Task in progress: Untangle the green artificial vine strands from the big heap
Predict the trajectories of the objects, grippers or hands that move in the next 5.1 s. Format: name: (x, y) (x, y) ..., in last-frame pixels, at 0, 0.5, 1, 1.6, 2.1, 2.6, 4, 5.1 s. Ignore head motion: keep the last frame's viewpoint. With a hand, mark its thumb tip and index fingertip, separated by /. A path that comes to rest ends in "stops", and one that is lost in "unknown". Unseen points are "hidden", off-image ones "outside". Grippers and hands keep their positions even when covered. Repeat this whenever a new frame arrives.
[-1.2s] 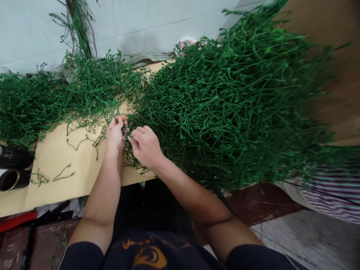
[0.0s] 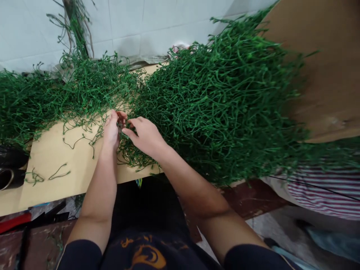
left hand: (112, 105)/(122, 116) (95, 105)/(105, 120) (121, 107)/(120, 130) (124, 112)/(127, 114) (122, 109)/(124, 117) (115, 107)/(115, 118) unknown
right hand: (124, 128)/(128, 127) (125, 147)/(128, 156) (129, 120)/(135, 112) (139, 118)/(140, 121) (130, 130)/(133, 137) (151, 113)/(152, 111) (137, 119)/(139, 111) (131, 123)/(135, 133)

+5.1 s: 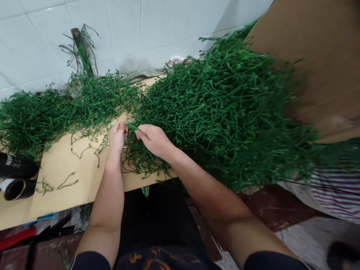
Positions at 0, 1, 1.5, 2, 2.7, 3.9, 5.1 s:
big heap of green vines: (219, 109) (219, 109) (219, 109) (219, 109) (219, 109) (219, 109) (212, 119)
single thin vine stem: hidden hidden (107, 135) (66, 123) hidden hidden hidden
left hand: (126, 117)/(125, 131) (115, 118)/(116, 128) (92, 112)/(101, 125) (38, 95)/(49, 114) (92, 226)/(93, 231) (79, 175)/(70, 166) (159, 159)/(150, 140)
right hand: (135, 132)/(139, 142) (132, 137)/(135, 149) (158, 140)/(163, 117) (131, 155)/(131, 146) (148, 149)/(147, 143) (151, 156)/(150, 147) (155, 155)/(152, 146)

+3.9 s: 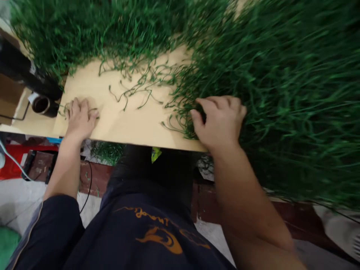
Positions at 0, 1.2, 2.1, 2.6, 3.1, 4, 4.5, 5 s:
big heap of green vines: (281, 83) outside outside outside outside outside stops
small pile of green vines: (146, 22) (146, 22) (146, 22) (146, 22) (146, 22) outside outside (137, 15)
left hand: (99, 109)/(90, 97) (204, 119)/(204, 90) (218, 111)/(211, 86) (235, 129)/(234, 111) (249, 141)/(255, 134) (175, 54)/(178, 61) (175, 56)/(179, 55) (177, 60)/(183, 59)
right hand: (193, 113)/(197, 102) (202, 112)/(202, 99) (260, 120)/(272, 109) (278, 151)/(286, 145) (162, 51)/(166, 46) outside outside (181, 5)/outside

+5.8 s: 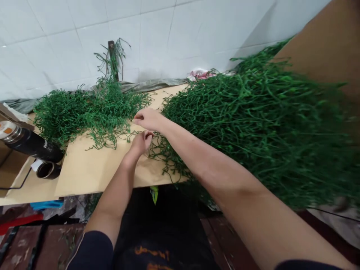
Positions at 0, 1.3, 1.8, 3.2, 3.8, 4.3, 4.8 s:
big heap of green vines: (253, 127) (260, 128) (273, 129) hidden (286, 127) stops
small tangle of green vine strands: (107, 135) (107, 132) (118, 132) (147, 135) (154, 137) (135, 140) (135, 140)
left hand: (150, 138)/(154, 138) (90, 124)/(88, 122) (98, 113)/(100, 113) (137, 125)/(140, 124) (152, 125)/(151, 122) (117, 141)/(117, 140) (151, 169)/(151, 171)
right hand: (134, 121)/(135, 122) (209, 189)/(209, 189) (186, 190)/(187, 185) unknown

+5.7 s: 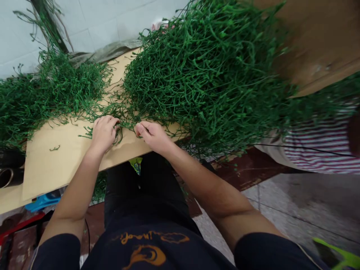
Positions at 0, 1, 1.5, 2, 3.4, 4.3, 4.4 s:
small tangle of green vine strands: (110, 119) (107, 123) (101, 116) (102, 122) (105, 114) (101, 119) (84, 121)
left hand: (116, 127)/(120, 123) (107, 118)/(112, 114) (93, 111)/(96, 107) (103, 115)/(104, 115) (109, 111)/(109, 108) (96, 112)/(101, 107) (87, 111)/(91, 109)
right hand: (136, 125)/(139, 136) (134, 126)/(138, 138) (174, 73)/(200, 46) (115, 121)/(122, 129) (115, 101)/(117, 105) (118, 124)/(124, 134) (122, 128)/(127, 139)

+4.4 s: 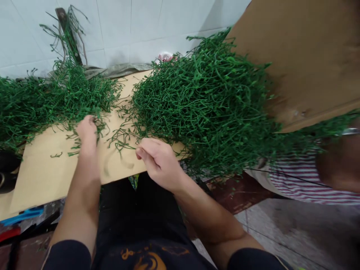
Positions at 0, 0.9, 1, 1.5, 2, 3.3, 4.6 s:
small tangle of green vine strands: (92, 129) (102, 129) (101, 129) (104, 131) (107, 133) (93, 132) (103, 133)
left hand: (96, 120)/(100, 118) (101, 114)/(103, 111) (99, 112)/(102, 109) (104, 112)/(107, 114) (110, 112)/(111, 120) (89, 113)/(92, 120) (105, 111)/(108, 121)
right hand: (140, 143)/(144, 154) (181, 107)/(178, 100) (197, 93)/(203, 76) (109, 122)/(111, 129) (115, 130)/(119, 138) (106, 150)/(115, 158) (118, 122)/(121, 130)

